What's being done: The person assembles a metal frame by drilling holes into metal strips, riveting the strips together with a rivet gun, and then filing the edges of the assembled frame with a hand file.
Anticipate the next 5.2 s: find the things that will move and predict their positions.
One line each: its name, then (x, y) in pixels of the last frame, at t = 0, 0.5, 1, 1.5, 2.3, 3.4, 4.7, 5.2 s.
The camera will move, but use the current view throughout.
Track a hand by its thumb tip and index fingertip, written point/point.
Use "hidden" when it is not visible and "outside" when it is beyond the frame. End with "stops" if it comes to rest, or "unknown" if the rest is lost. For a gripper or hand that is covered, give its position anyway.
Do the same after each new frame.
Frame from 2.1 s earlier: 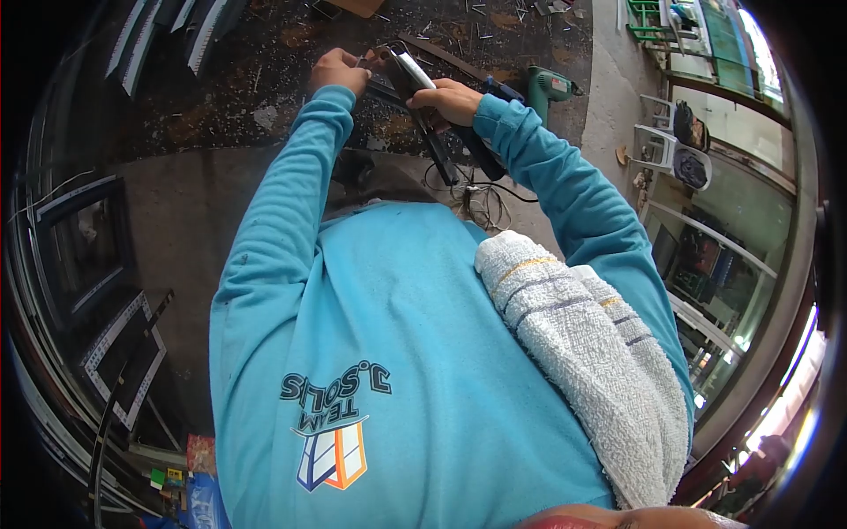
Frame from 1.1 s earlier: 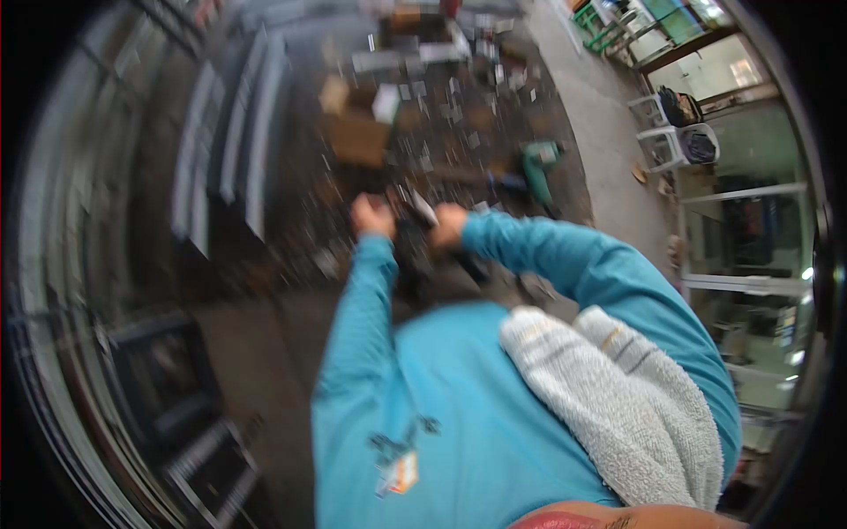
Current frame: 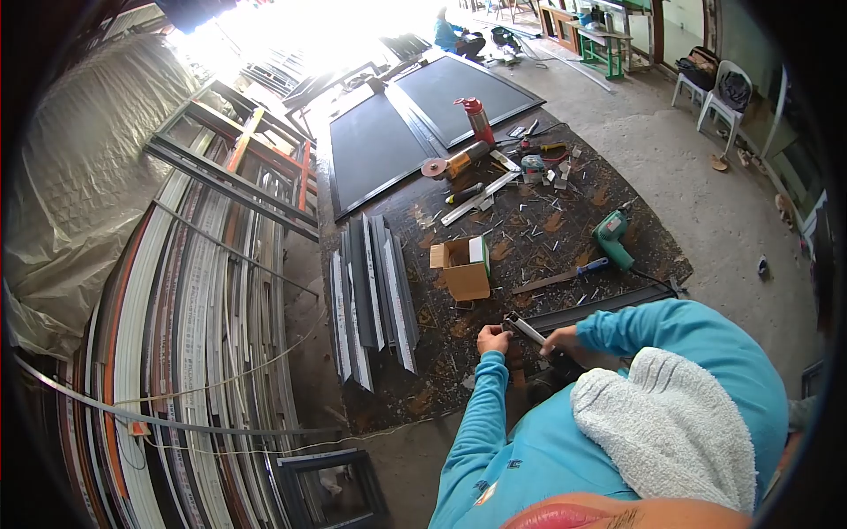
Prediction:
hand rivet gun with black handles: (537, 339) (543, 334) (580, 268) (552, 243) hidden hidden hidden hidden
green electric drill: (611, 235) (611, 235) (611, 235) (611, 235) (649, 206) (518, 330) stops
dark grey metal frame profile: (593, 309) (592, 312) (589, 314) (578, 312) (575, 310) (555, 323) (559, 309) (561, 308)
left hand: (508, 332)/(500, 330) (508, 332)/(500, 330) (512, 333)/(503, 331) (509, 337)/(503, 316) (506, 340)/(502, 319) (494, 352)/(491, 333) (503, 341)/(499, 318) (503, 341)/(499, 318)
right hand: (542, 353)/(547, 365) (561, 361)/(569, 356) (614, 243)/(611, 240) (589, 238)/(580, 215) (654, 216)/(649, 214) (541, 342)/(517, 312) (537, 332)/(521, 308) (538, 331)/(515, 307)

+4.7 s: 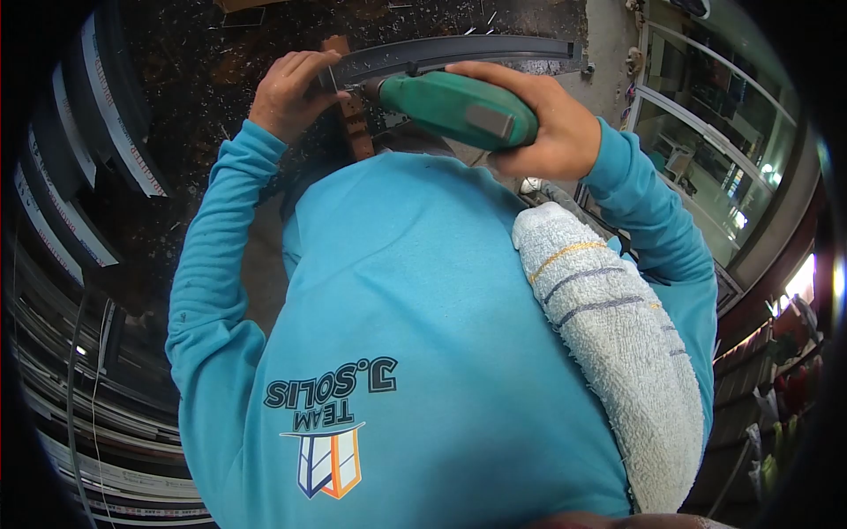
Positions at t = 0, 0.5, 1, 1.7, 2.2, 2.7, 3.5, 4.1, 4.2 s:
hand rivet gun with black handles: hidden hidden hidden hidden outside outside outside (539, 21) (540, 25)
green electric drill: (453, 108) (446, 112) (447, 113) (608, 93) outside outside stops
dark grey metal frame profile: (450, 50) (456, 51) (435, 47) (417, 51) (445, 44) stops
left hand: (337, 93)/(340, 50) (338, 93)/(340, 52) (336, 92)/(341, 54) (340, 93)/(345, 53) outside outside unknown
right hand: (503, 156)/(457, 77) (496, 147)/(441, 68) (487, 145)/(438, 66) (625, 140)/(602, 45) outside outside outside (605, 27)/(572, 18) (604, 31)/(572, 22)

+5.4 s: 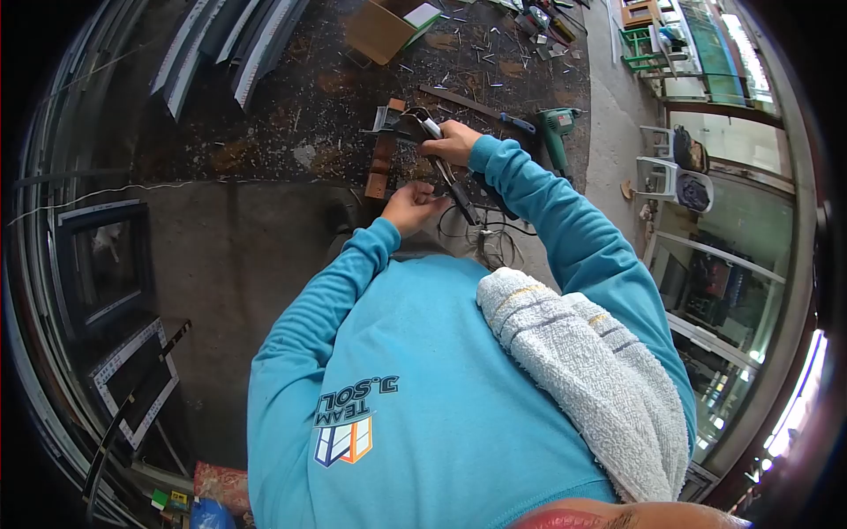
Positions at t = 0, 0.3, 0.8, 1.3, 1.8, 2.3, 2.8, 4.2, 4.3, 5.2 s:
hand rivet gun with black handles: (446, 156) (450, 148) (433, 111) (453, 120) (404, 114) (448, 121) (437, 114) (423, 124) (418, 117) (457, 137)
dark grey metal frame profile: (457, 148) (457, 148) (457, 148) (465, 150) (472, 149) (476, 153) (475, 149) (478, 154) (472, 151) (480, 153)
left hand: (447, 199)/(432, 192) (491, 197)/(470, 196) (469, 171)/(451, 170) (427, 135)/(412, 139) (427, 132)/(410, 135) (425, 131)/(410, 136) (424, 135)/(411, 139) (428, 138)/(404, 141) stops
right hand: (418, 150)/(440, 157) (415, 143)/(439, 145) (437, 121)/(428, 106) (425, 123)/(443, 116) (427, 117)/(433, 101) (422, 126)/(437, 119) (426, 125)/(432, 117) (418, 128)/(396, 105) (427, 122)/(402, 99) (425, 125)/(420, 105)

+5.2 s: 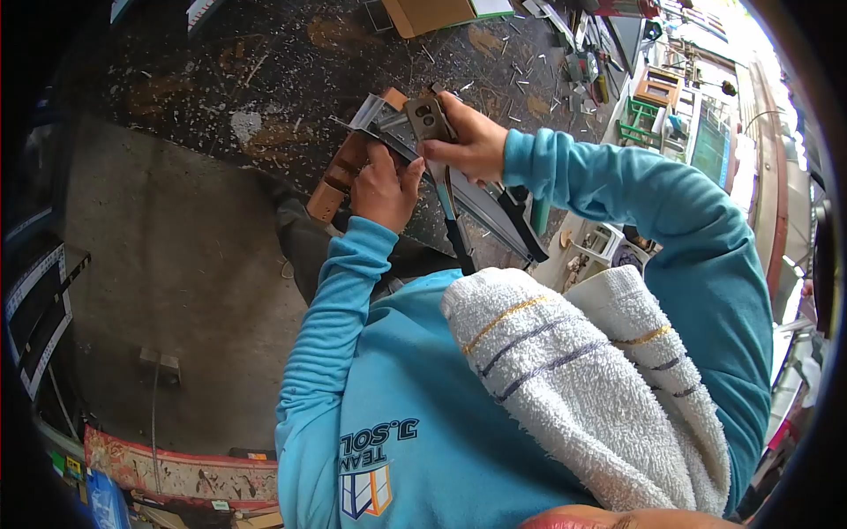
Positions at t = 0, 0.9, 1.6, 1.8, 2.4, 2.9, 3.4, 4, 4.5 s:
hand rivet gun with black handles: (453, 172) (421, 129) (438, 156) (408, 119) (456, 180) (454, 173) (447, 170) (463, 170) (442, 164)
left hand: (423, 165)/(385, 156) (418, 163)/(384, 154) (417, 167)/(387, 158) (418, 164)/(389, 156) (434, 185)/(417, 183) (458, 210)/(480, 210) (474, 207)/(481, 207) (479, 223)/(484, 218) (509, 219)/(487, 213)
right hand: (430, 154)/(432, 119) (430, 147)/(424, 108) (415, 146)/(418, 107) (427, 147)/(423, 109) (409, 153)/(421, 109) (436, 187)/(440, 186) (438, 194)/(440, 189) (462, 180)/(456, 168) (425, 197)/(438, 185)

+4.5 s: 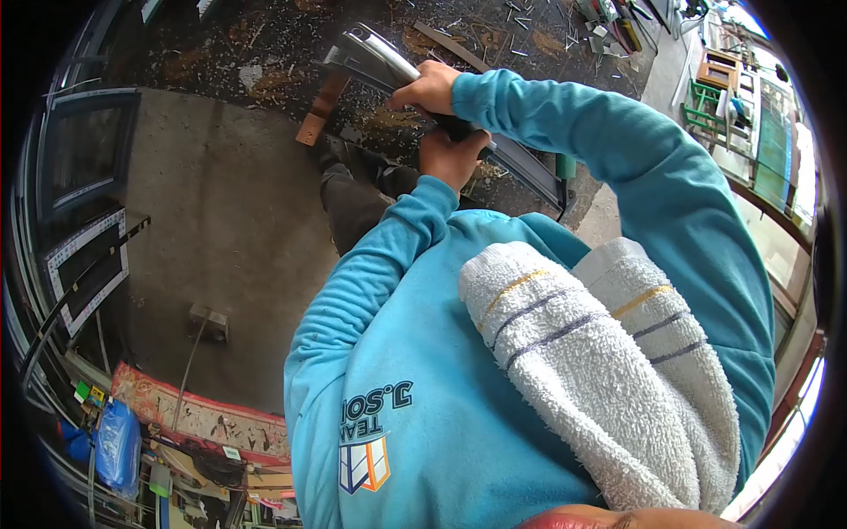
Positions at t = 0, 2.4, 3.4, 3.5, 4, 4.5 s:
green electric drill: (565, 165) (589, 226) (395, 115) (395, 112) (392, 88) (388, 77)
dark grey metal frame profile: (463, 126) (461, 125) (440, 95) (440, 94) (402, 77) (389, 74)
left hand: (493, 129)/(478, 133) (334, 69)/(351, 32) (345, 66)/(353, 33) (345, 68)/(352, 34) (334, 66)/(357, 31) (333, 65)/(359, 32)
right hand: (392, 108)/(417, 104) (642, 211)/(634, 193) (386, 131)/(385, 42) (390, 127)/(385, 40) (388, 79)/(377, 14) (381, 47)/(387, 7)

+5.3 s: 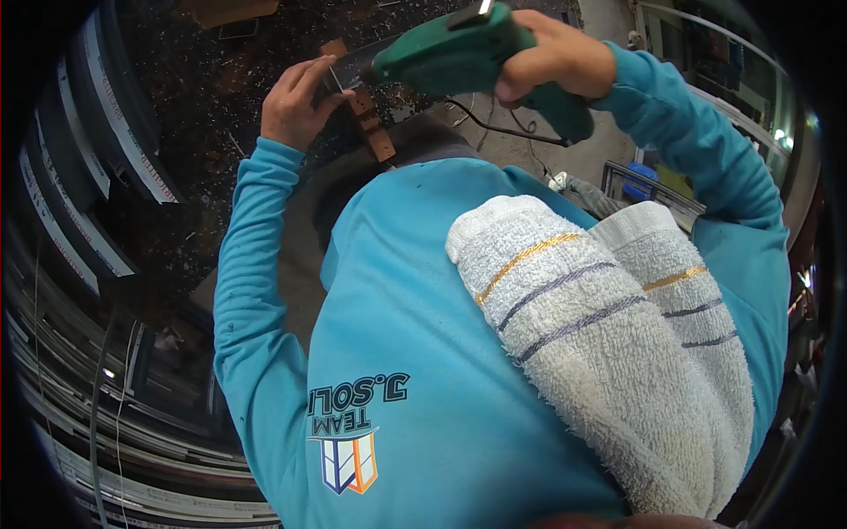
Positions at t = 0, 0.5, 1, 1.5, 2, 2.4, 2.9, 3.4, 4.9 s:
green electric drill: (470, 60) (506, 60) (527, 1) outside stops
dark grey metal frame profile: (371, 62) (442, 32) (461, 33) (461, 31) (423, 42) (393, 42) (367, 26) (444, 12) (718, 139)
notched wooden block: (363, 107) (363, 107) (363, 107) (363, 107) (363, 107) (371, 100) (331, 90) (290, 79) hidden
left hand: (346, 92)/(336, 55) (343, 91)/(339, 51) (345, 92)/(341, 49) (348, 90)/(331, 53) (351, 91)/(325, 54) (362, 109)/(316, 86) (350, 119)/(368, 72) (321, 110)/(282, 97) (691, 147)/(748, 73)
right hand: (515, 90)/(462, 53) (588, 93)/(513, 18) outside (431, 60)/(402, 26) (435, 61)/(397, 29) (443, 49)/(397, 21) (442, 53)/(403, 13) (514, 55)/(473, 10) outside

